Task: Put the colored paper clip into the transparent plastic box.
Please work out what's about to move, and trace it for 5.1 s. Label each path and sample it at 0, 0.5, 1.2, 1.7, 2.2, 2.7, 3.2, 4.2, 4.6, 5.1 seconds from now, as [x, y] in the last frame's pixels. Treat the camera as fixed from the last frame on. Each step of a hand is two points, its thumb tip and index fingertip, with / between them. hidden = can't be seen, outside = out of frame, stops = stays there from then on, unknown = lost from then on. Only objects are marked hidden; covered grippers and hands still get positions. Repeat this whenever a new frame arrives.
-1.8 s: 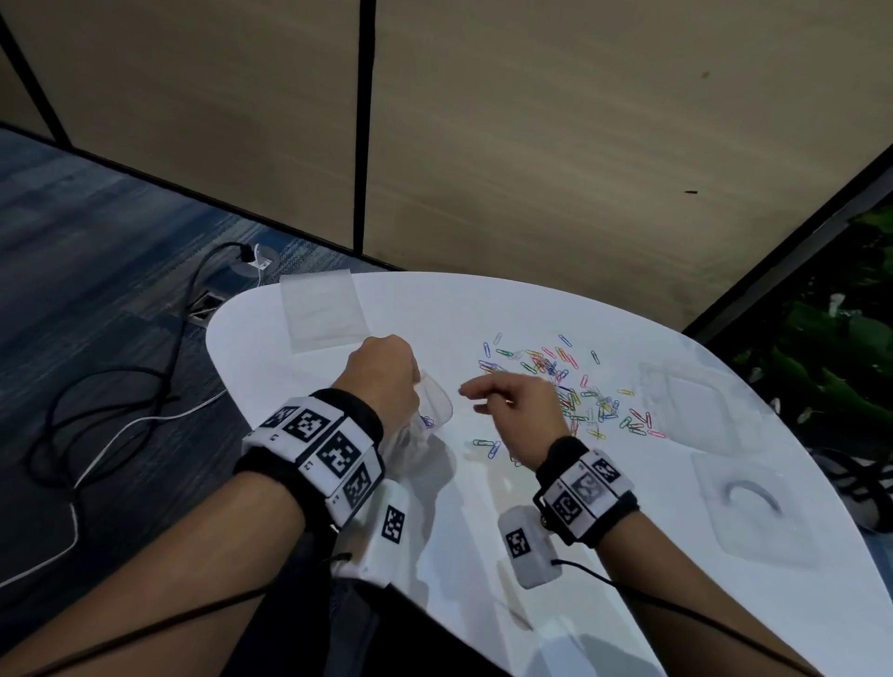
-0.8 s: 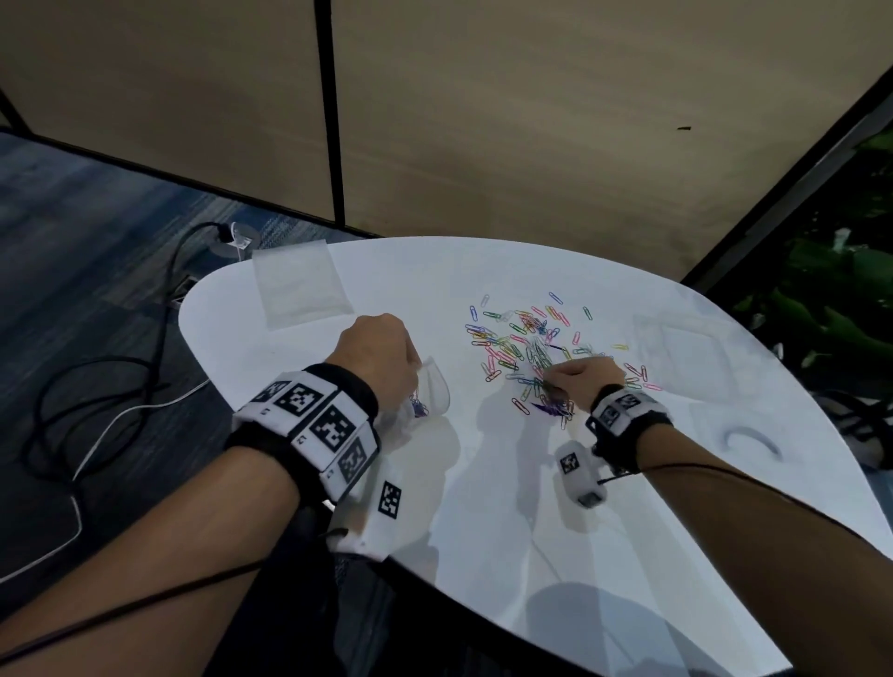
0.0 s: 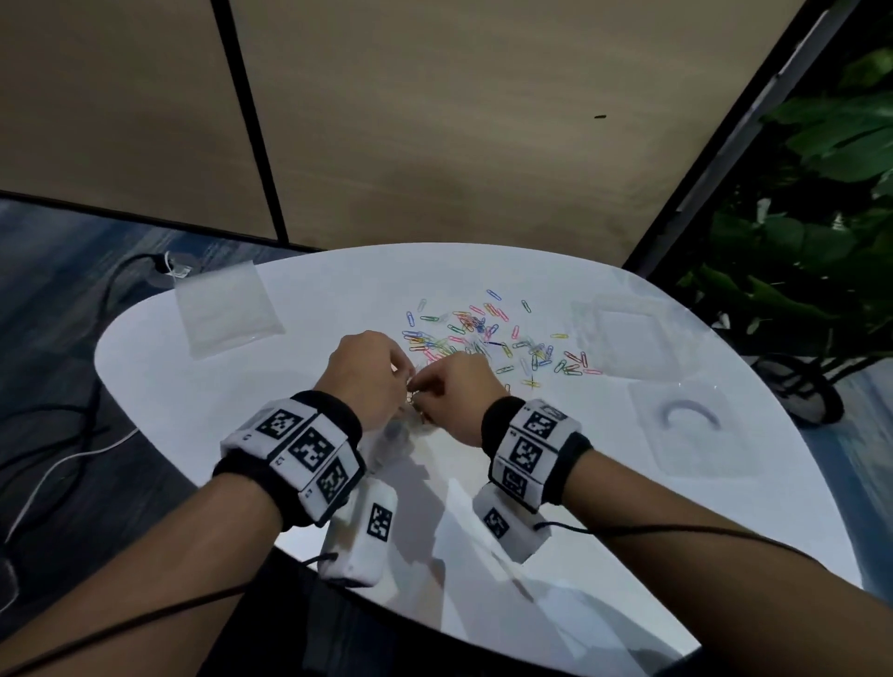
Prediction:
clear zip bag with paper clips: [400, 427] [397, 414] [394, 412] [397, 409] [376, 423] [374, 412] [373, 416] [367, 430] [377, 403] [346, 376]
colored paper clips: [479, 339] [473, 360] [464, 360] [443, 354] [428, 338] [428, 338] [440, 343] [450, 326] stops
left hand: [401, 372]/[416, 380] [385, 359]/[395, 366] [383, 358]/[391, 366] [385, 361]/[396, 368] [371, 363]/[392, 374] [358, 362]/[372, 365] [355, 362]/[369, 364] [366, 361]/[380, 366] [361, 355]/[378, 356] [325, 332]/[341, 331]
right hand: [427, 392]/[408, 396] [545, 363]/[558, 342] [518, 363]/[513, 367] [461, 332]/[457, 332] [407, 385]/[385, 402] [544, 373]/[545, 359] [475, 408]/[458, 384] [396, 386]/[385, 381] [417, 341]/[401, 341] [524, 336]/[523, 306]

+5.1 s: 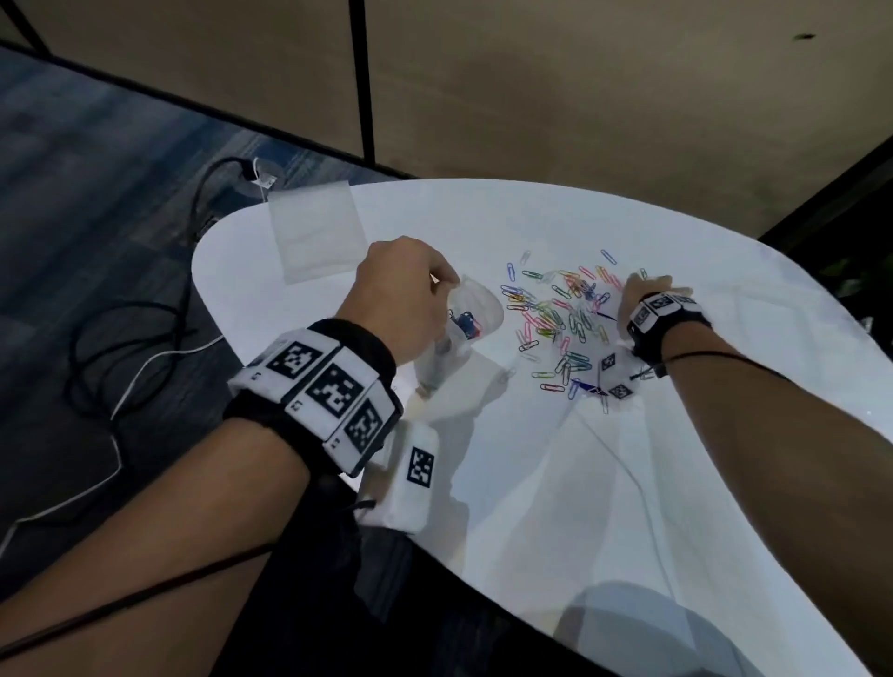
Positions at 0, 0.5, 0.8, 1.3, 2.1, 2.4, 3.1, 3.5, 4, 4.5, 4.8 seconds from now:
clear zip bag with paper clips: [455, 335] [452, 342] [474, 354] [491, 371] [483, 381] [470, 357] [435, 347] [450, 353] [446, 347] [431, 347] [435, 347]
colored paper clips: [562, 324] [547, 333] [552, 338] [557, 336] [608, 332] [608, 332] [548, 375] [552, 350] [598, 325] [536, 343] [585, 333]
left hand: [439, 282]/[455, 283] [443, 288]/[459, 293] [461, 297]/[477, 305] [483, 310]/[500, 312] [483, 305]/[500, 313] [450, 295]/[465, 301] [424, 288]/[441, 294] [435, 293]/[452, 302] [437, 292]/[455, 304] [413, 291]/[434, 298] [414, 299]/[436, 299]
right hand: [636, 311]/[639, 274] [555, 296]/[561, 292] [582, 314]/[585, 314] [523, 325]/[515, 328] [507, 335]/[491, 347] [501, 296]/[495, 290] [516, 318]/[506, 306] [552, 309]/[551, 300] [467, 306]/[454, 299] [511, 280]/[505, 265] [519, 359]/[509, 320]

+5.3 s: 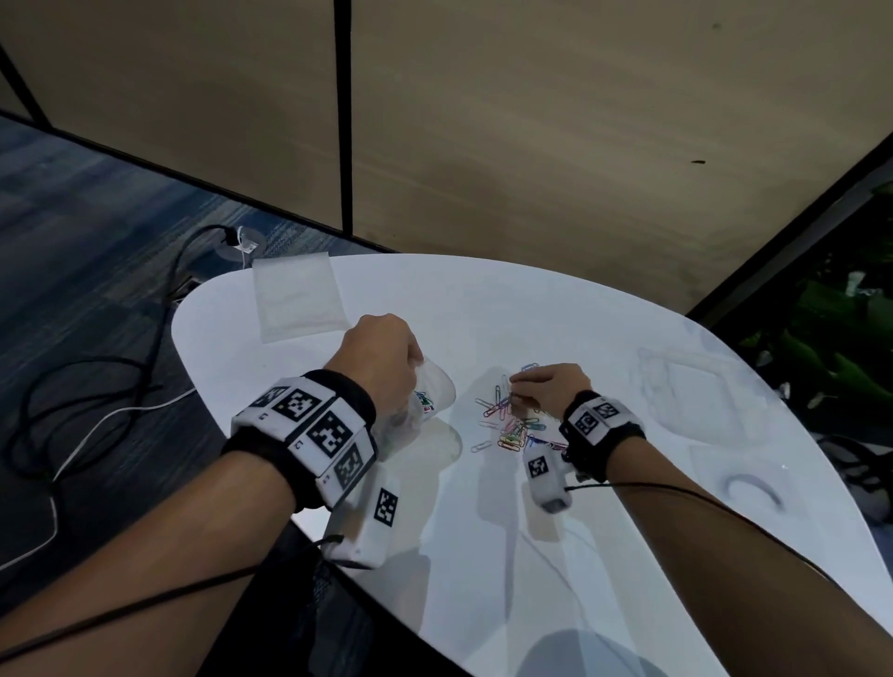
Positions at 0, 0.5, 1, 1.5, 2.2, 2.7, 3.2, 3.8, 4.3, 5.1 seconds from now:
clear zip bag with paper clips: [419, 405] [416, 423] [423, 405] [425, 410] [441, 425] [442, 417] [415, 413] [418, 415] [426, 421] [431, 441]
colored paper clips: [515, 423] [510, 443] [514, 416] [501, 434] [516, 445] [516, 445] [516, 445] [498, 439] [511, 439] [506, 459]
left hand: [405, 358]/[421, 363] [413, 360]/[430, 364] [407, 360]/[423, 360] [406, 365]/[427, 365] [444, 368]/[457, 376] [439, 363]/[453, 370] [395, 363]/[416, 366] [403, 374]/[418, 370] [415, 374]/[432, 374] [433, 375]/[447, 384]
right hand: [511, 388]/[511, 385] [445, 382]/[434, 376] [533, 376]/[539, 360] [513, 429]/[502, 425] [470, 392]/[464, 387] [496, 379]/[462, 372] [539, 412]/[568, 394] [526, 455]/[513, 422] [541, 425]/[539, 425] [457, 388]/[445, 401]

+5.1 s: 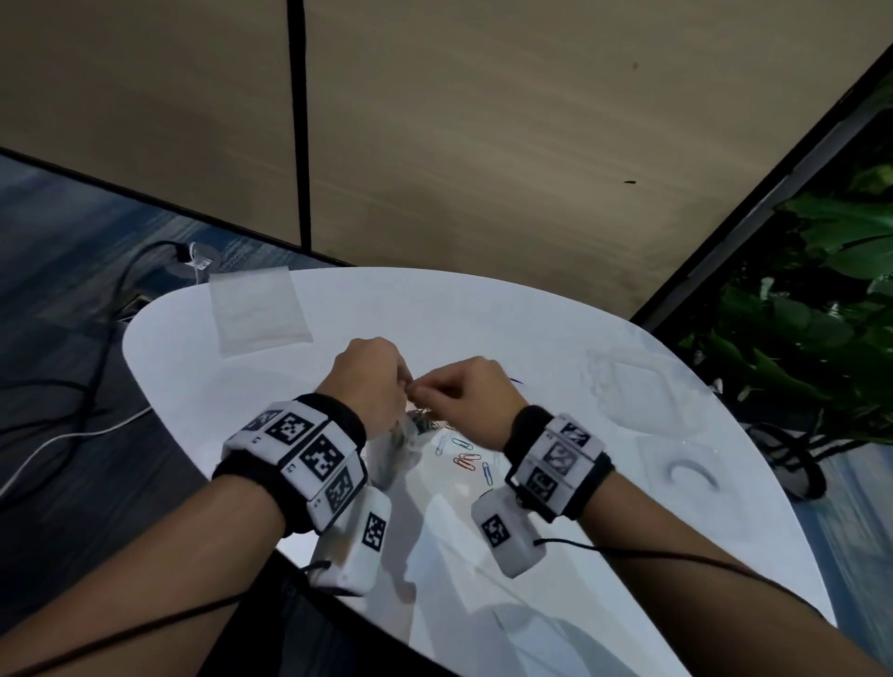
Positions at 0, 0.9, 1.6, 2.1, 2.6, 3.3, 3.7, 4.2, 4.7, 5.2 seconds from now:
clear zip bag with paper clips: [396, 442] [383, 429] [393, 428] [383, 426] [381, 429] [387, 433] [398, 435] stops
colored paper clips: [467, 454] [485, 444] [469, 467] [469, 467] [479, 469] [490, 470] [490, 465] [490, 465] [488, 477] [487, 486]
left hand: [396, 379]/[410, 388] [359, 386]/[378, 382] [374, 384]/[392, 387] [360, 382]/[381, 384] [360, 388]/[377, 385] [372, 387]/[391, 391] [386, 385]/[403, 391] [391, 388]/[407, 393] [372, 386]/[391, 391] [383, 387]/[399, 395]
right hand: [419, 390]/[409, 403] [458, 481]/[444, 451] [436, 383]/[435, 382] [443, 392]/[422, 390] [470, 481]/[457, 440] [500, 451]/[491, 458] [450, 407]/[449, 401] [419, 422]/[414, 406] [509, 512]/[470, 452] [509, 475]/[495, 482]

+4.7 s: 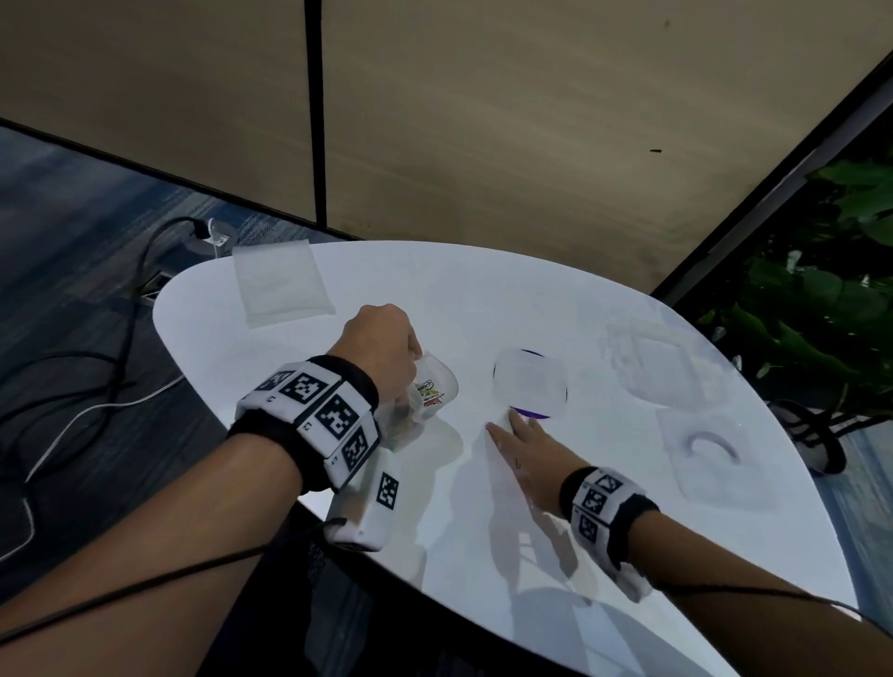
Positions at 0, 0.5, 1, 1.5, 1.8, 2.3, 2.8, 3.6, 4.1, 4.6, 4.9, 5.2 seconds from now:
clear zip bag with paper clips: [420, 399] [423, 403] [420, 402] [417, 414] [425, 399] [421, 398] [423, 400] [425, 403] [438, 408] [460, 411] [445, 406] [445, 406]
colored paper clips: [514, 445] [509, 454] [516, 444] [434, 381] [432, 397] [428, 394] [429, 395] [437, 397] [450, 405] [469, 405] [455, 400] [453, 400]
left hand: [401, 353]/[420, 358] [412, 354]/[427, 362] [409, 352]/[423, 359] [420, 362]/[432, 362] [408, 355]/[423, 360] [406, 355]/[420, 357] [410, 358]/[423, 360] [414, 354]/[430, 360] [434, 362]/[450, 374] [448, 361]/[460, 372] [433, 352]/[445, 364] [433, 353]/[445, 364]
right hand: [531, 480]/[493, 422] [532, 445]/[518, 451] [522, 430]/[524, 423] [433, 384]/[433, 382] [494, 378]/[490, 375] [540, 437]/[530, 435] [514, 476]/[512, 478] [530, 476]/[521, 460] [499, 428]/[503, 419] [507, 384]/[498, 382] [470, 455]/[468, 449] [490, 448]/[495, 453]

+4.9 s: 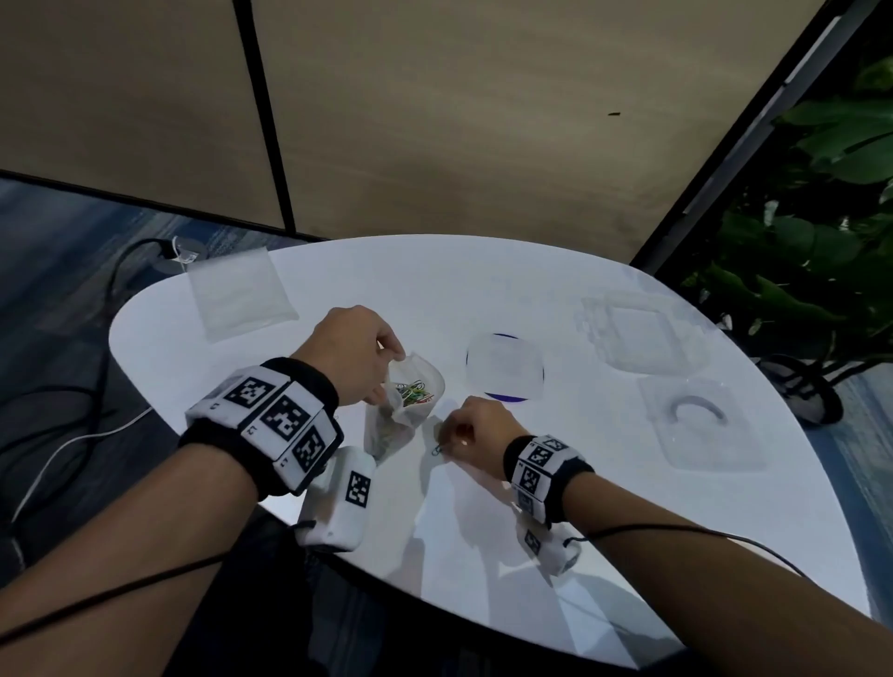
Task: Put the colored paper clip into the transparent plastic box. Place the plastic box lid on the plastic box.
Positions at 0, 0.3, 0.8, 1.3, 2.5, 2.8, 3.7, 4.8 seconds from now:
clear zip bag with paper clips: [405, 401] [405, 401] [407, 409] [447, 420] [430, 388] stops
empty clear plastic bag: [240, 293] [240, 293] [240, 293] [240, 293] [245, 304] [270, 328] [561, 419] hidden
transparent plastic box: [640, 334] [640, 334] [640, 334] [640, 334] [633, 337] [582, 368] [518, 417] [518, 417]
clear box lid with handle: [700, 422] [700, 422] [700, 422] [700, 422] [700, 422] [700, 422] [700, 435] [543, 401]
left hand: [384, 347]/[399, 358] [385, 348]/[399, 359] [400, 352]/[413, 362] [434, 371]/[435, 380] [271, 354]/[274, 343] [274, 347]/[278, 324] [564, 406]/[571, 395] [501, 400]/[483, 367]
right hand: [444, 447]/[442, 442] [462, 438]/[467, 442] [423, 420]/[430, 419] [447, 371]/[449, 366] [625, 379]/[615, 365] [559, 403]/[545, 402] [685, 449]/[742, 425] [590, 402]/[592, 404]

